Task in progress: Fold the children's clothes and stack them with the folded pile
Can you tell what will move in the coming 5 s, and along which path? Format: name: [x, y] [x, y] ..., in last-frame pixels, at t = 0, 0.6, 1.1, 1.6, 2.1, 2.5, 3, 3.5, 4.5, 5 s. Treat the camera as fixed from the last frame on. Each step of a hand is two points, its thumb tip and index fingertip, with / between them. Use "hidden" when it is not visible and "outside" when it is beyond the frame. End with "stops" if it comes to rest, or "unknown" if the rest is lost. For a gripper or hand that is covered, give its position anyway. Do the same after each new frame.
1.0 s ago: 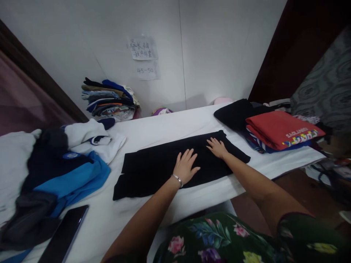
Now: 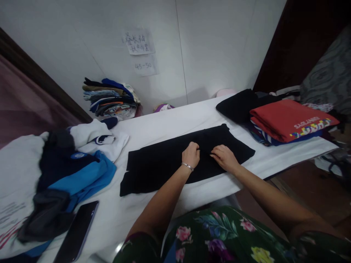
black and white child's shirt: [179, 159] [179, 159] [179, 158] [179, 158] [179, 158] [179, 159] [177, 158] [179, 159] [196, 157] [193, 157]
left hand: [197, 151]/[199, 150] [211, 147]/[212, 141] [207, 147]/[206, 143] [206, 147]/[206, 143] [206, 147]/[206, 143] [206, 147]/[206, 142] [206, 147]/[206, 143] [207, 147]/[206, 143] [124, 167]/[127, 173] [132, 165]/[129, 167]
right hand: [211, 155]/[210, 155] [210, 159]/[207, 159] [221, 137]/[218, 136] [220, 137]/[217, 138] [223, 134]/[222, 137] [246, 130]/[245, 133] [214, 148]/[213, 142] [219, 140]/[221, 134] [211, 157]/[210, 148] [210, 157]/[208, 148]

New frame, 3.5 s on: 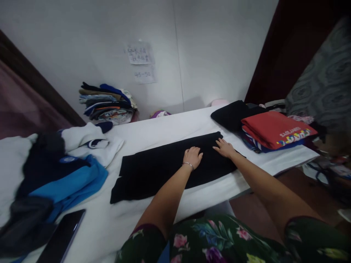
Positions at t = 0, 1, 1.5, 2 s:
black and white child's shirt: [174, 164] [191, 163] [188, 162] [190, 166]
left hand: [202, 153]/[201, 149] [118, 172]/[120, 179] [126, 170]/[123, 172] [115, 190]/[109, 192]
right hand: [214, 147]/[216, 141] [206, 163]/[205, 154] [205, 162]/[203, 154] [204, 166]/[201, 154]

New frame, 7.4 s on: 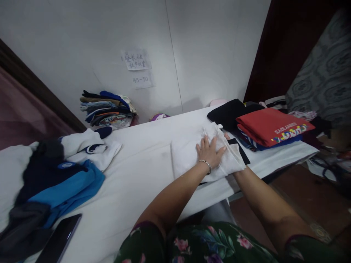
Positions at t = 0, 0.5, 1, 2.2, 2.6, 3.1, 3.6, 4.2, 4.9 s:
black and white child's shirt: [203, 154] [203, 153] [203, 153] [199, 159] [201, 158] [205, 158] [205, 158] [191, 166] [187, 168]
right hand: [223, 135]/[207, 139] [222, 136]/[216, 143] [211, 143]/[209, 132] [201, 142]/[201, 138] [202, 143]/[201, 139] [235, 163]/[234, 153] [236, 163]/[237, 154] [221, 175]/[221, 163] [187, 166]/[187, 155]

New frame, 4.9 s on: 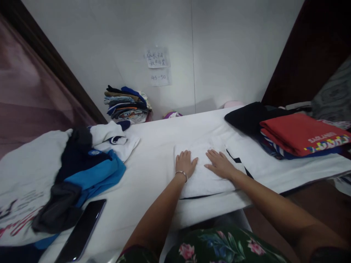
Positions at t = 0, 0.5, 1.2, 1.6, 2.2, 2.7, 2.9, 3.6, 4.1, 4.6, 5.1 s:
black and white child's shirt: [205, 168] [203, 168] [206, 168] [206, 168] [194, 154] stops
left hand: [196, 158]/[191, 152] [196, 159]/[190, 152] [183, 156]/[178, 154] [182, 154]/[180, 156] [173, 152]/[168, 154] [186, 158]/[178, 150] [185, 159]/[179, 149] [182, 168]/[177, 157] [182, 169]/[177, 158] [173, 155]/[167, 154] [176, 151]/[170, 152]
right hand: [206, 166]/[206, 155] [205, 146]/[207, 141] [236, 152]/[237, 151] [227, 155]/[228, 147] [217, 142]/[218, 140] [210, 162]/[207, 153] [219, 154]/[217, 147] [200, 182]/[200, 185] [216, 181]/[216, 186] [272, 175]/[268, 167] [214, 144]/[216, 139]

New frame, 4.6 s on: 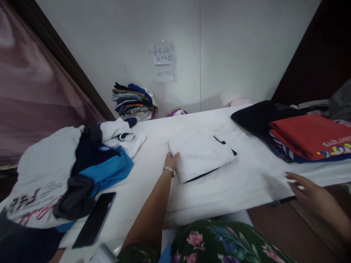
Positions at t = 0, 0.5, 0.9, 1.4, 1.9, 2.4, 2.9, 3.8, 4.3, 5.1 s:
black and white child's shirt: [200, 153] [198, 153] [208, 167] [206, 169] [205, 170] [204, 170] [207, 167] [199, 153] [203, 156] [205, 159]
left hand: [178, 154]/[172, 152] [181, 150]/[175, 150] [185, 161]/[179, 156] [199, 157]/[194, 150] [198, 156]/[194, 151] [192, 152]/[187, 149] unknown
right hand: [279, 178]/[275, 170] [219, 144]/[221, 138] [234, 166]/[237, 155] [201, 151]/[202, 144] [206, 149]/[209, 142] [212, 149]/[209, 143] [222, 156]/[221, 149] [227, 146]/[228, 134] [246, 169]/[244, 166] [228, 160]/[219, 159]

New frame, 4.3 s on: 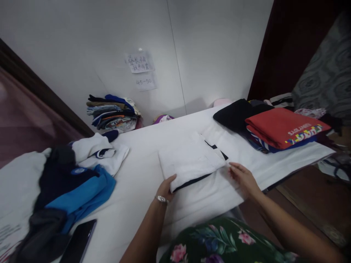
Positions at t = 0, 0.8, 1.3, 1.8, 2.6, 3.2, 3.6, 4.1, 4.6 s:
black and white child's shirt: [189, 161] [192, 164] [192, 165] [205, 163] [204, 163] [204, 164] [198, 163] [183, 171] [182, 174]
left hand: [178, 175]/[178, 174] [189, 184]/[188, 180] [167, 161]/[170, 161] [192, 190]/[197, 193] [193, 160]/[185, 154] [182, 163]/[179, 158] [175, 163]/[173, 164] [150, 168]/[145, 166] [157, 185]/[160, 185]
right hand: [230, 167]/[228, 164] [213, 161]/[205, 162] [209, 164]/[209, 161] [217, 147]/[218, 144] [206, 152]/[207, 145] [223, 155]/[222, 152] [216, 157]/[212, 162] [202, 192]/[198, 196] [191, 149]/[194, 142]

